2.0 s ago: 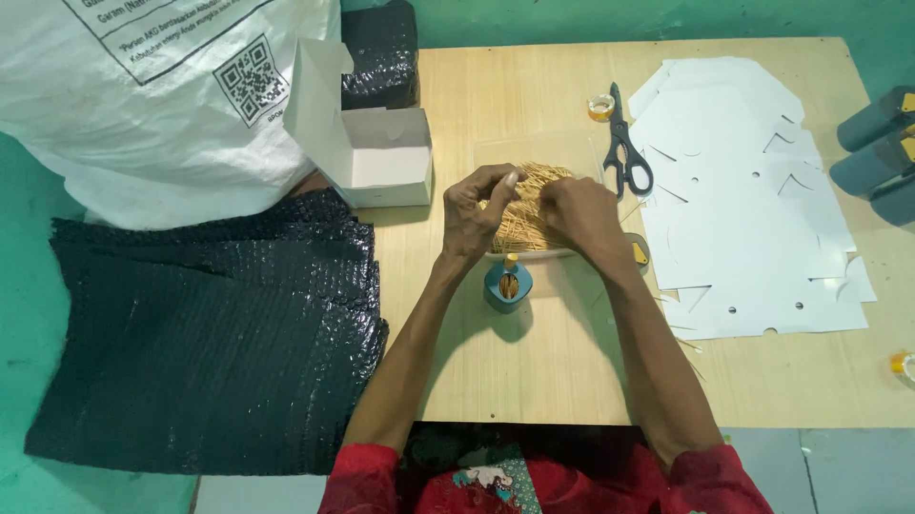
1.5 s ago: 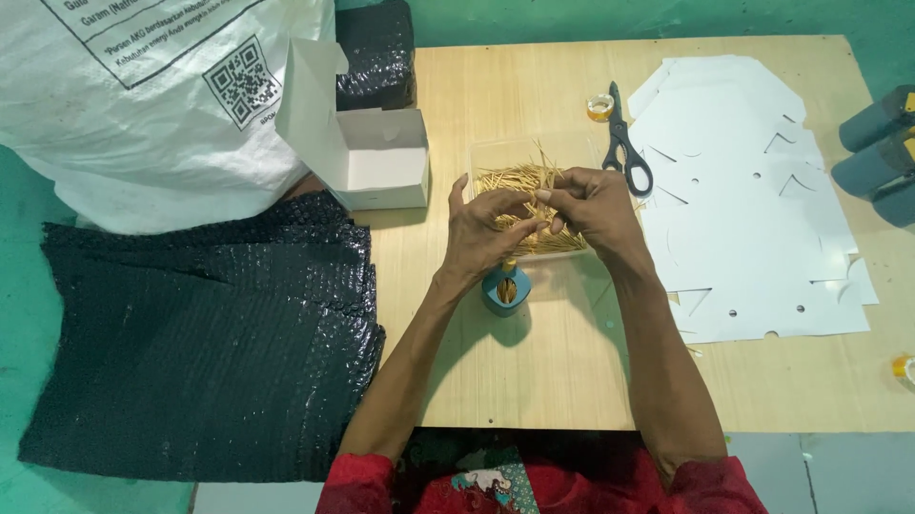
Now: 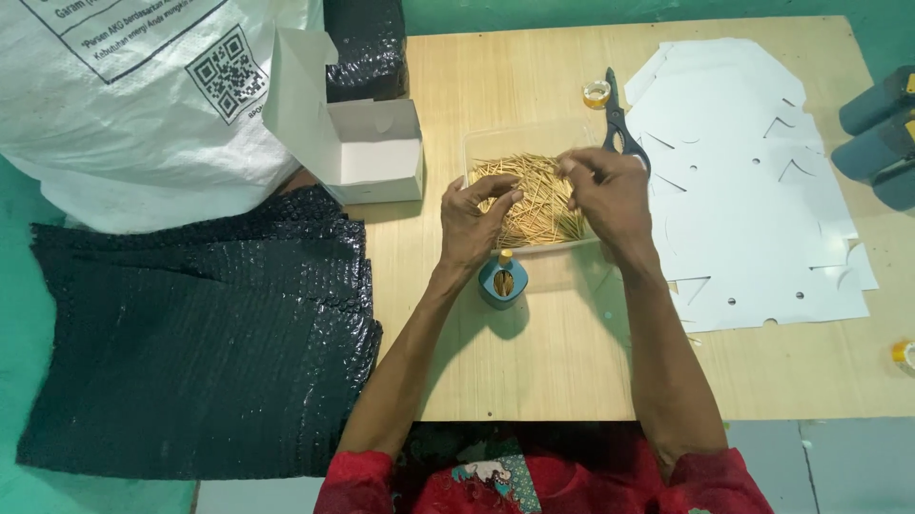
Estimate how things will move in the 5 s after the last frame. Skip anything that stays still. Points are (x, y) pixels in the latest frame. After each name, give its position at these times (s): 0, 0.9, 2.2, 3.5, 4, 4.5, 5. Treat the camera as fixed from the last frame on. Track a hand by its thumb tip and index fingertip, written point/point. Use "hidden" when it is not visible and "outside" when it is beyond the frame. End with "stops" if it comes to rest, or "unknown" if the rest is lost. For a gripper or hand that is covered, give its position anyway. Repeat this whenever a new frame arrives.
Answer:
small bunch of toothpicks: (549, 173) (514, 181) (520, 186) (500, 168) (509, 165) (527, 176) (506, 161)
left hand: (521, 195)/(518, 178) (516, 189)/(516, 183) (521, 190)/(524, 180) (511, 178)/(509, 172) (515, 174)/(512, 167) (529, 187)/(524, 175) (513, 175)/(510, 170)
right hand: (564, 163)/(557, 159) (532, 182)/(527, 182) (524, 189)/(518, 172) (549, 182)/(547, 184) (552, 180)/(546, 172) (531, 176)/(531, 164) (517, 189)/(516, 184)

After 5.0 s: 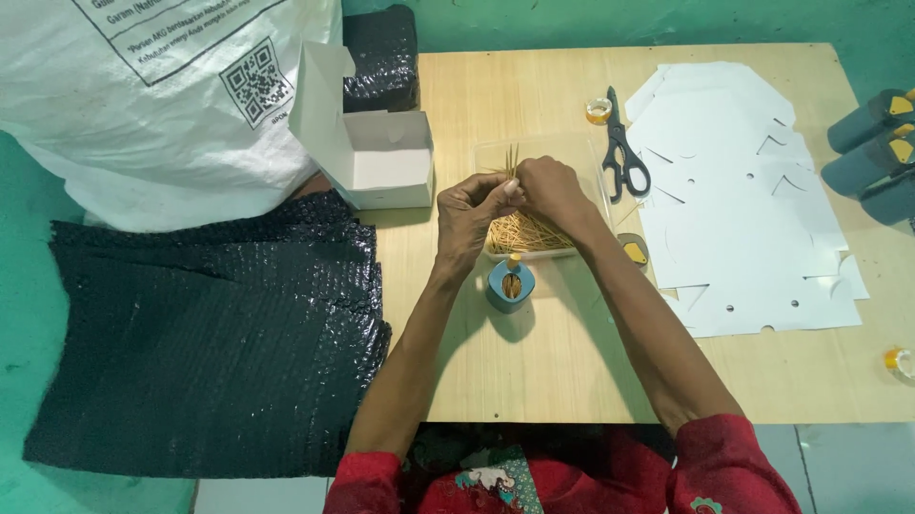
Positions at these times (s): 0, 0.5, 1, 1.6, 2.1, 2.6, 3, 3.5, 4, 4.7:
small bunch of toothpicks: (512, 167) (512, 167) (518, 170) (528, 177) (527, 174) (529, 171) stops
left hand: (519, 181)/(516, 176) (518, 181)/(516, 177) (523, 183)/(520, 180) (531, 191)/(529, 187) (526, 188)/(525, 184) (528, 188)/(524, 181) (530, 187)/(529, 178) (528, 188)/(524, 182) (529, 185)/(528, 178) (534, 190)/(534, 177)
right hand: (520, 197)/(519, 192) (554, 174)/(551, 171) (546, 168)/(547, 160) (546, 158)/(543, 151) (525, 178)/(527, 168) (531, 171)/(531, 171) (533, 166)/(534, 165) (534, 166)/(531, 166) (529, 173)/(529, 176) (532, 175)/(533, 167)

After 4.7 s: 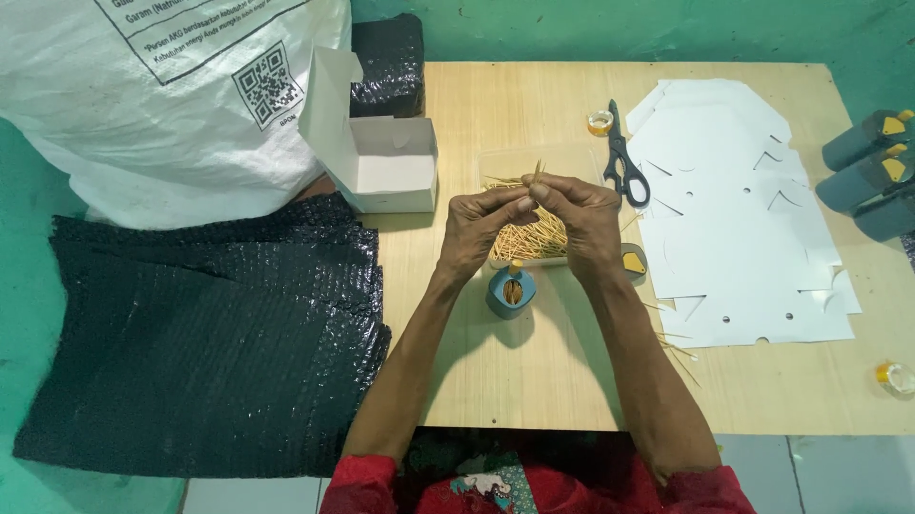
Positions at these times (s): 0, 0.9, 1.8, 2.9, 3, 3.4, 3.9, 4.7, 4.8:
small bunch of toothpicks: (536, 178) (542, 248) (517, 292) hidden hidden hidden hidden hidden hidden
left hand: (535, 197)/(535, 184) (536, 255)/(540, 239) (506, 210)/(525, 214) (519, 226)/(528, 210) (523, 214)/(532, 201) (541, 200)/(546, 189) (545, 207)/(548, 202) (545, 200)/(544, 190) (547, 203)/(542, 189)
right hand: (533, 183)/(534, 175) (545, 245)/(548, 234) (522, 294)/(515, 289) (558, 241)/(549, 235) (577, 218)/(566, 213) (567, 207)/(558, 203) (574, 172)/(561, 174) (560, 175)/(562, 170) (557, 177)/(558, 172)

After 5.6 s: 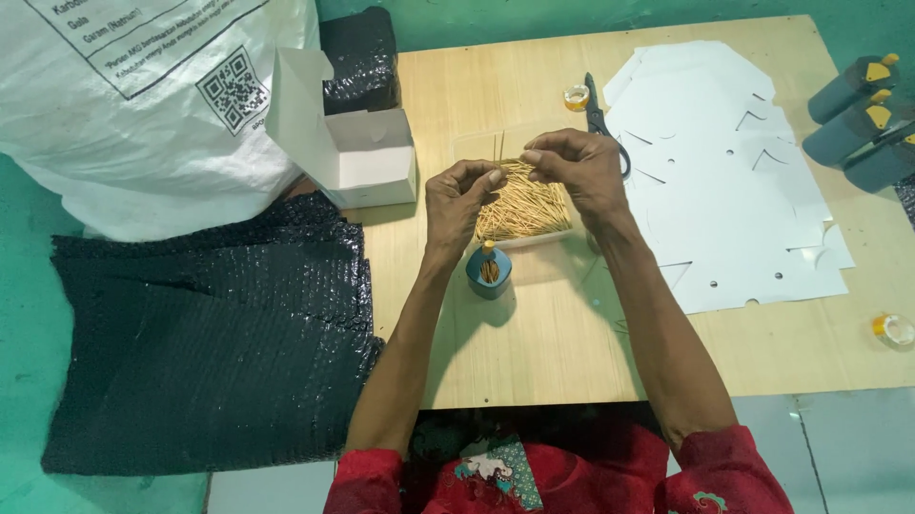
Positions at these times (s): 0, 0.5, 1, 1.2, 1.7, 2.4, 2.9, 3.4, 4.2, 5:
small bunch of toothpicks: (499, 154) (507, 165) (494, 158) (490, 156) (506, 157) (505, 159) (508, 161) (512, 162) (508, 192) (485, 269)
left hand: (500, 171)/(498, 166) (513, 181)/(508, 172) (495, 175)/(492, 169) (493, 172)/(490, 168) (507, 173)/(503, 168) (502, 175)/(502, 169) (507, 176)/(507, 171) (505, 176)/(508, 167) (494, 190)/(507, 188) (449, 208)/(470, 193)
right hand: (525, 156)/(529, 146) (509, 155)/(513, 149) (518, 205)/(512, 201) (526, 176)/(517, 171) (504, 162)/(507, 153) (507, 160)/(512, 158) (514, 161)/(526, 155) (514, 160)/(522, 153) (508, 173)/(511, 162) (487, 266)/(478, 266)

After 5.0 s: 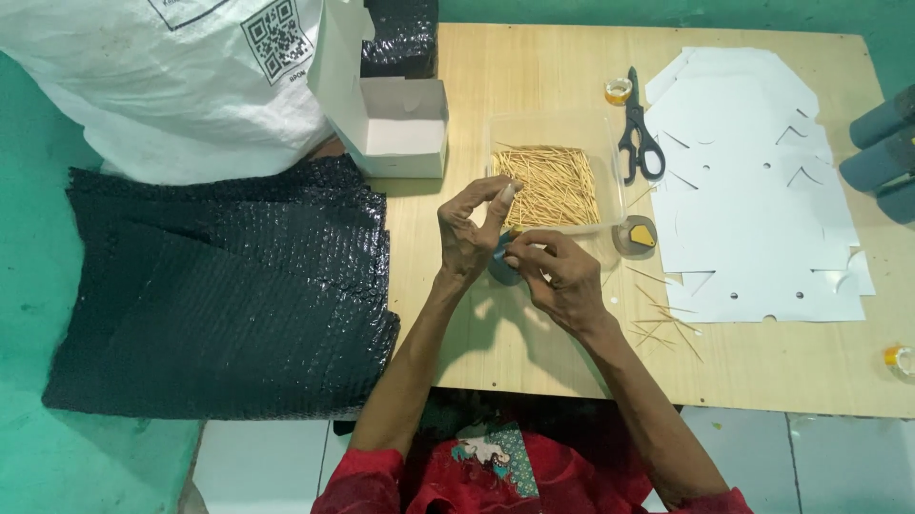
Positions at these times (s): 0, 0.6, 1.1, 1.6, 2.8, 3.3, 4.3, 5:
left hand: (487, 184)/(509, 171) (521, 197)/(533, 186) (523, 145)/(531, 143) (516, 148)/(526, 149) (549, 183)/(544, 157) (549, 176)/(543, 165) (553, 164)/(553, 159) (556, 173)/(556, 165)
right hand: (514, 248)/(505, 247) (514, 254)/(508, 257) (560, 168)/(549, 171) (549, 160)/(547, 166) (567, 148)/(565, 151) (583, 136)/(582, 143) (559, 155)/(562, 147) (566, 156)/(568, 151)

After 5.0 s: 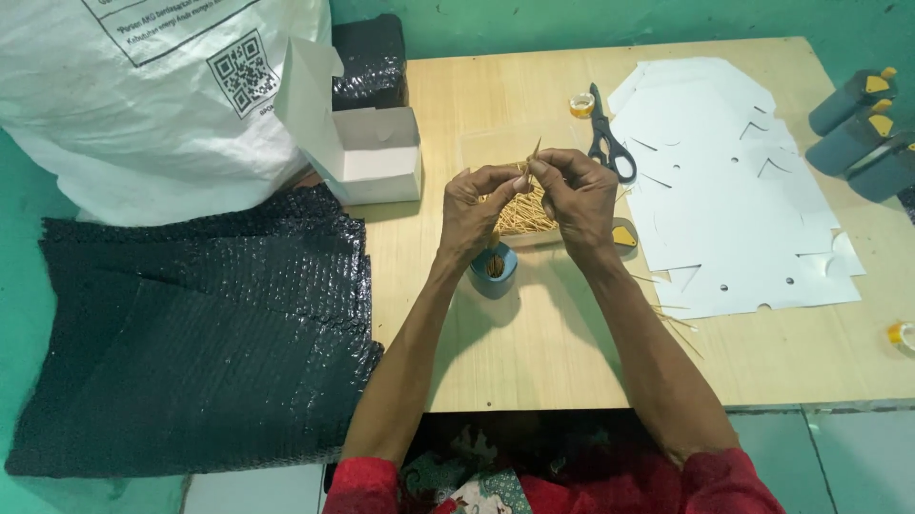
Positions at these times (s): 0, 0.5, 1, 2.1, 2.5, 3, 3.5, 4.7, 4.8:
small bunch of toothpicks: (529, 168) (534, 163) (538, 172) (545, 167) (534, 166) (515, 149) (523, 154) (526, 154) (530, 160)
left hand: (527, 179)/(527, 172) (539, 183)/(536, 176) (539, 190)/(539, 184) (547, 178)/(544, 177) (544, 174)/(541, 170) (516, 163)/(516, 163) (523, 163)/(523, 157) (527, 161)/(528, 160) (532, 168)/(532, 163)
right hand: (535, 162)/(536, 157) (540, 159)/(545, 151) (544, 158)/(547, 152) (561, 152)/(560, 140) (563, 146)/(557, 137) (538, 199)/(537, 198) (557, 185)/(547, 181) (539, 145)/(553, 131) (542, 146)/(549, 133)

